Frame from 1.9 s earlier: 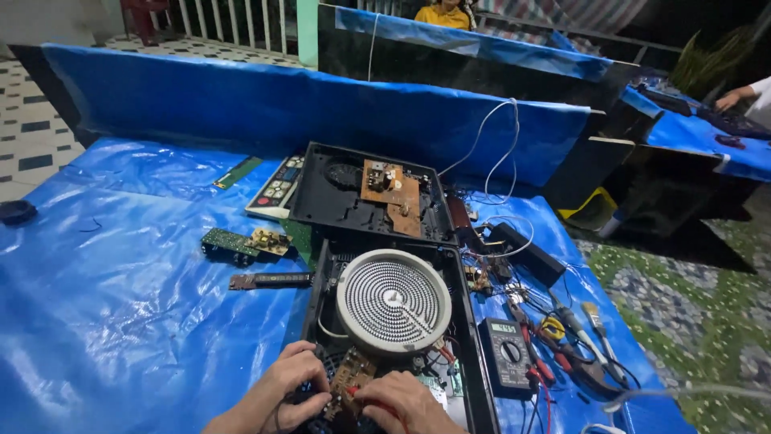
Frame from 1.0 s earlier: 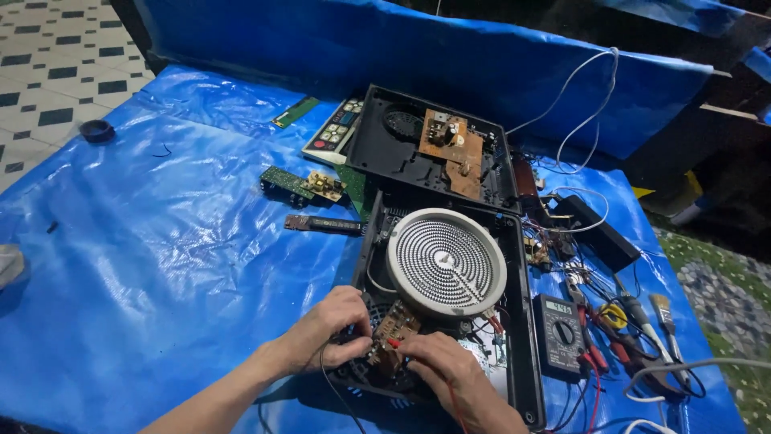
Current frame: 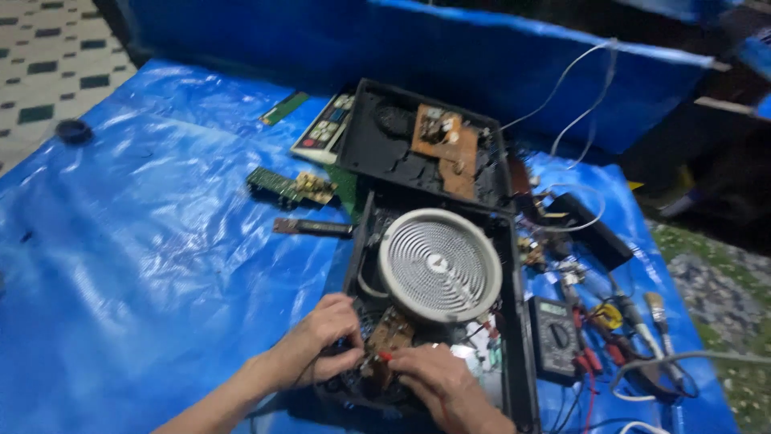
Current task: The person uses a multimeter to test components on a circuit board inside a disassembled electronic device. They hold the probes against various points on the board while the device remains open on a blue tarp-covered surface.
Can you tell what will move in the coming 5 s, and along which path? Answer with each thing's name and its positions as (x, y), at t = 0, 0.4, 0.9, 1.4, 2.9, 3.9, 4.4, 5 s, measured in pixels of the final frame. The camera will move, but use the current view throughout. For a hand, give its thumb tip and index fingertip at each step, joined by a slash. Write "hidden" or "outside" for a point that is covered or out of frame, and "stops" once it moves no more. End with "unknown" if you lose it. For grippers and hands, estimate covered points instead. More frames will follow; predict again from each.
right hand: (403, 379)/(391, 368) (406, 365)/(394, 358) (408, 366)/(396, 358) (411, 365)/(403, 355) (398, 374)/(388, 362) (405, 365)/(393, 358) stops

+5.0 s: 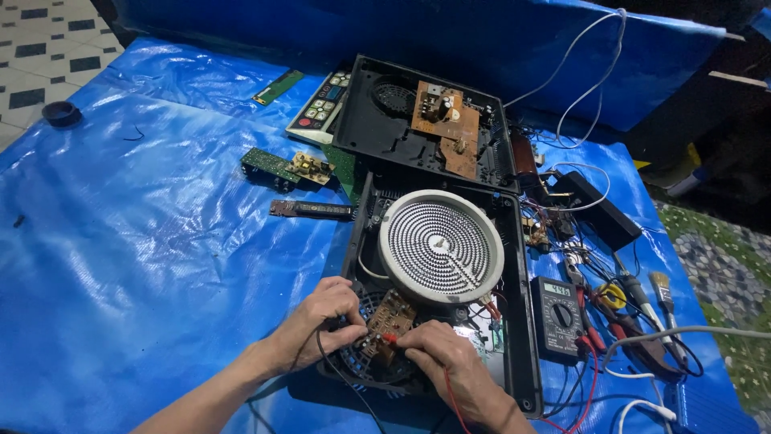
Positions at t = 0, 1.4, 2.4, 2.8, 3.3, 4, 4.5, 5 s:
red multimeter probe: (396, 341) (396, 350) (425, 339) (423, 337) (424, 327) (434, 326) (429, 325) (427, 324)
black multimeter probe: (340, 323) (333, 326) (341, 326) (341, 328) (345, 327) (345, 323) (361, 299) (356, 296)
left hand: (369, 331)/(358, 333) (361, 335)/(349, 339) (366, 333)/(359, 333) (366, 335)/(358, 337) (371, 332)/(368, 326) (372, 326)/(366, 328) (384, 303)/(379, 300) (378, 298)/(375, 298)
right hand: (408, 351)/(398, 344) (406, 356)/(397, 352) (423, 339)/(415, 337) (422, 339)/(414, 335) (422, 332)/(416, 322) (432, 328)/(423, 320) (424, 332)/(420, 316) (423, 332)/(421, 317)

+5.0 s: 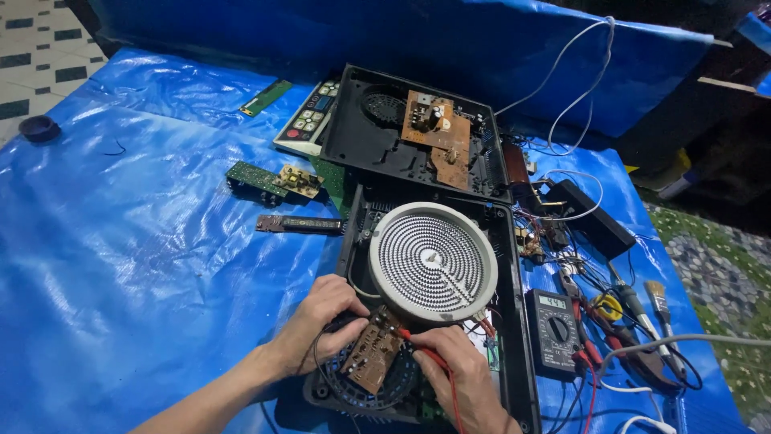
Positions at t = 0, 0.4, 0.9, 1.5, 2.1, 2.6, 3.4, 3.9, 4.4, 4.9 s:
black multimeter probe: (343, 319) (343, 319) (345, 320) (346, 324) (347, 325) (332, 323) (338, 327) (338, 330) (344, 335) (344, 337)
left hand: (367, 321)/(364, 321) (367, 323)/(361, 323) (370, 322)/(363, 324) (371, 329)/(369, 327) (374, 326)/(369, 327) (359, 323)/(351, 330) (364, 325)/(354, 335) (365, 330)/(359, 338) (371, 339)/(367, 335) (369, 342)/(370, 336)

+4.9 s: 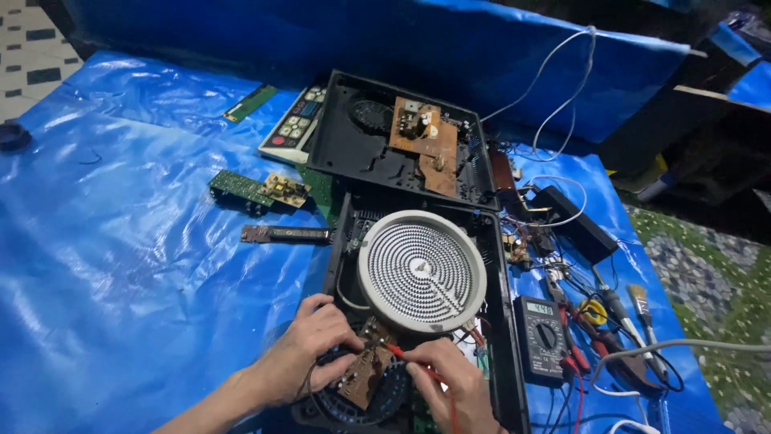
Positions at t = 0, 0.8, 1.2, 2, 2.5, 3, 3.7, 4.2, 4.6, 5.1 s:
right hand: (408, 363)/(403, 354) (400, 370)/(395, 356) (401, 372)/(395, 357) (401, 374)/(394, 362) (398, 369)/(393, 364) (397, 374)/(394, 368) (398, 374)/(394, 368) (398, 376)/(392, 366) (398, 378)/(394, 366) (409, 373)/(402, 365)

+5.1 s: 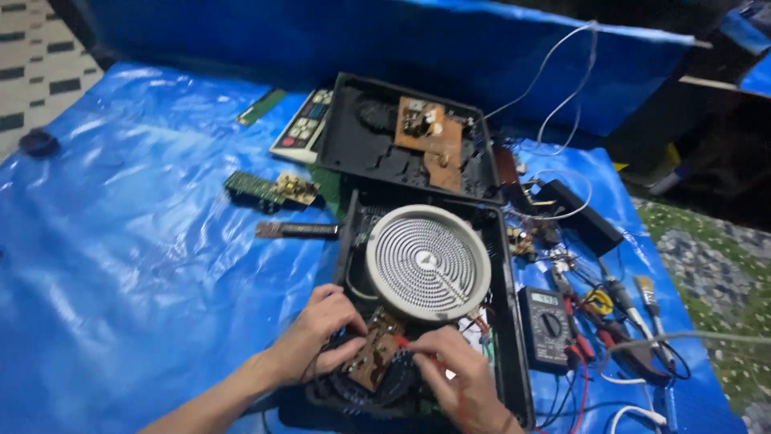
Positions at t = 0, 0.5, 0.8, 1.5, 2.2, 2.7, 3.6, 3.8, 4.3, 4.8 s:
left hand: (365, 339)/(363, 337) (369, 339)/(363, 341) (367, 342)/(363, 340) (368, 340)/(369, 338) (368, 344)/(367, 339) (368, 346)/(369, 340) (367, 337)/(368, 332) (368, 334)/(363, 333) (364, 322)/(363, 327) (364, 332)/(364, 327)

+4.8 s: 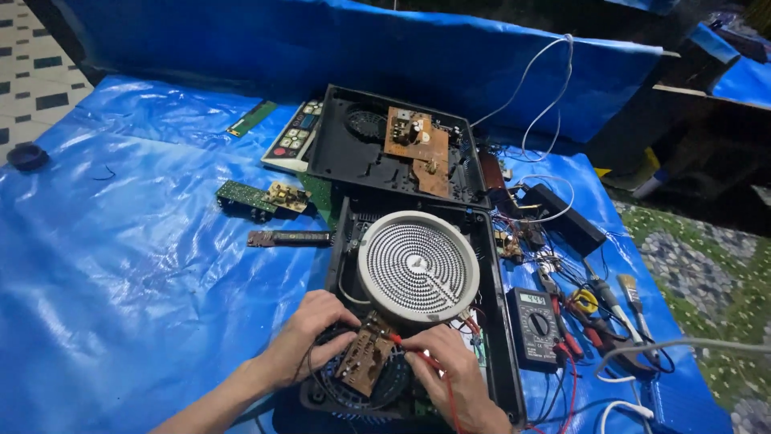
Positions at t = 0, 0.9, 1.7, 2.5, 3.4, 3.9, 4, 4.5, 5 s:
red multimeter probe: (413, 350) (408, 353) (396, 361) (388, 355) stops
left hand: (357, 334)/(358, 329) (359, 339)/(352, 341) (349, 346)/(343, 349) stops
right hand: (406, 354)/(402, 346) (402, 358)/(400, 351) (395, 369)/(388, 357) (394, 367)/(387, 358) (392, 368)/(386, 361) (395, 365)/(385, 358) stops

